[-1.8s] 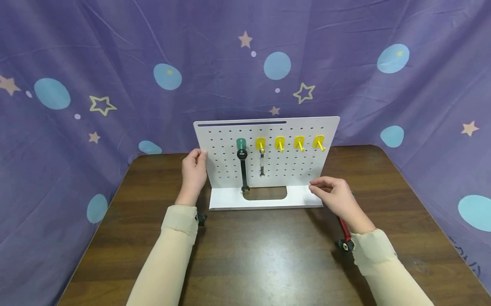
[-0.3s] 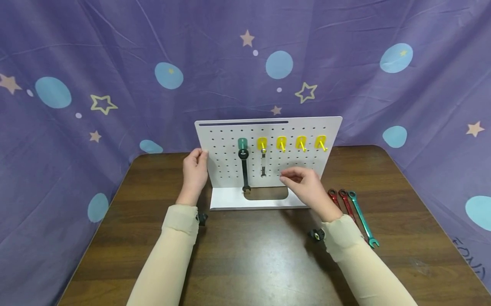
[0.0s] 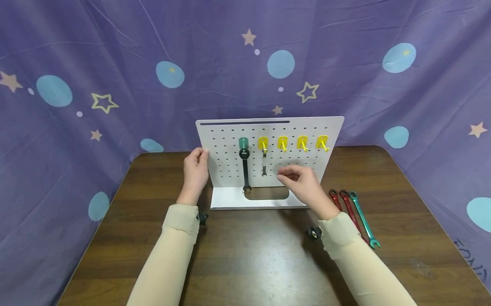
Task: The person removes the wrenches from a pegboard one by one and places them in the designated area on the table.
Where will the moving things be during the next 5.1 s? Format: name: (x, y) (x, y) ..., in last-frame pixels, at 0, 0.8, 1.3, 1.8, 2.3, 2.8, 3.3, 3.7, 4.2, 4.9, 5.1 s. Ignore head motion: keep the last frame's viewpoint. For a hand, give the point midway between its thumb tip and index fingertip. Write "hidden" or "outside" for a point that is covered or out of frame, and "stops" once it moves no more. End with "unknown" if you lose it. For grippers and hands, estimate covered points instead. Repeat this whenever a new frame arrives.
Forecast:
small silver wrench: (265, 163) (265, 163) (265, 163) (264, 163) (264, 166) (264, 171) stops
right hand: (272, 174) (266, 169) (262, 165) (258, 164) (256, 168) (256, 172) stops

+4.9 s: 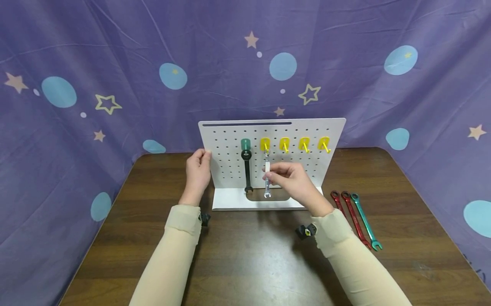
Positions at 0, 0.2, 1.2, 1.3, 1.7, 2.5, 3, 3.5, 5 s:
small silver wrench: (267, 175) (267, 175) (268, 173) (268, 174) (271, 177) (288, 182) (301, 185) (317, 192) (365, 205)
right hand: (259, 173) (259, 174) (260, 173) (260, 173) (263, 175) (280, 182) (293, 186) (309, 192) (357, 202)

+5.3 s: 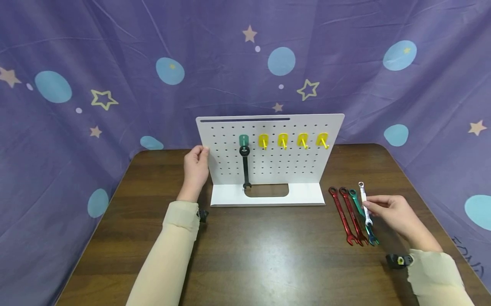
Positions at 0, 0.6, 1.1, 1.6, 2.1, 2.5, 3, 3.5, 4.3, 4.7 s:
right hand: (358, 201) (363, 203) (363, 207) (362, 208) (362, 208) (363, 210) (365, 207) (358, 202) (342, 194) (336, 194)

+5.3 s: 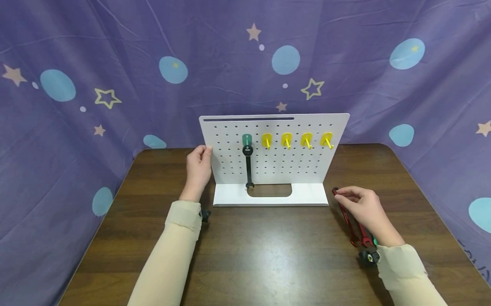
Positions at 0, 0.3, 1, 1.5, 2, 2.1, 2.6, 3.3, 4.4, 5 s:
right hand: (331, 195) (327, 194) (321, 193) (314, 193) (309, 192) (308, 192) (300, 191) (285, 188) (270, 184) (263, 181)

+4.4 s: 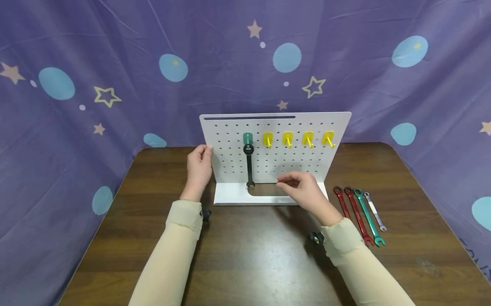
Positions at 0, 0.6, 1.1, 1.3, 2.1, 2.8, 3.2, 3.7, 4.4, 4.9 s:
black wrench: (249, 167) (249, 167) (249, 167) (249, 167) (249, 167) (249, 167) (249, 167) (249, 168) (251, 173) (250, 178)
right hand: (271, 183) (264, 180) (257, 176) (256, 176) (247, 169) (244, 167) (243, 167) (241, 169) (242, 173) (240, 176)

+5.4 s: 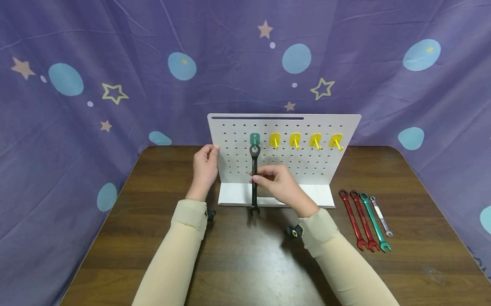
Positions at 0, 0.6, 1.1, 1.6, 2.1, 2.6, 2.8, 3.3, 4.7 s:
black wrench: (255, 179) (255, 179) (255, 177) (255, 178) (256, 178) (259, 180) (260, 180) (263, 181) (275, 185)
right hand: (246, 178) (246, 177) (246, 176) (246, 176) (248, 177) (249, 179) (251, 179) (253, 181) (266, 184)

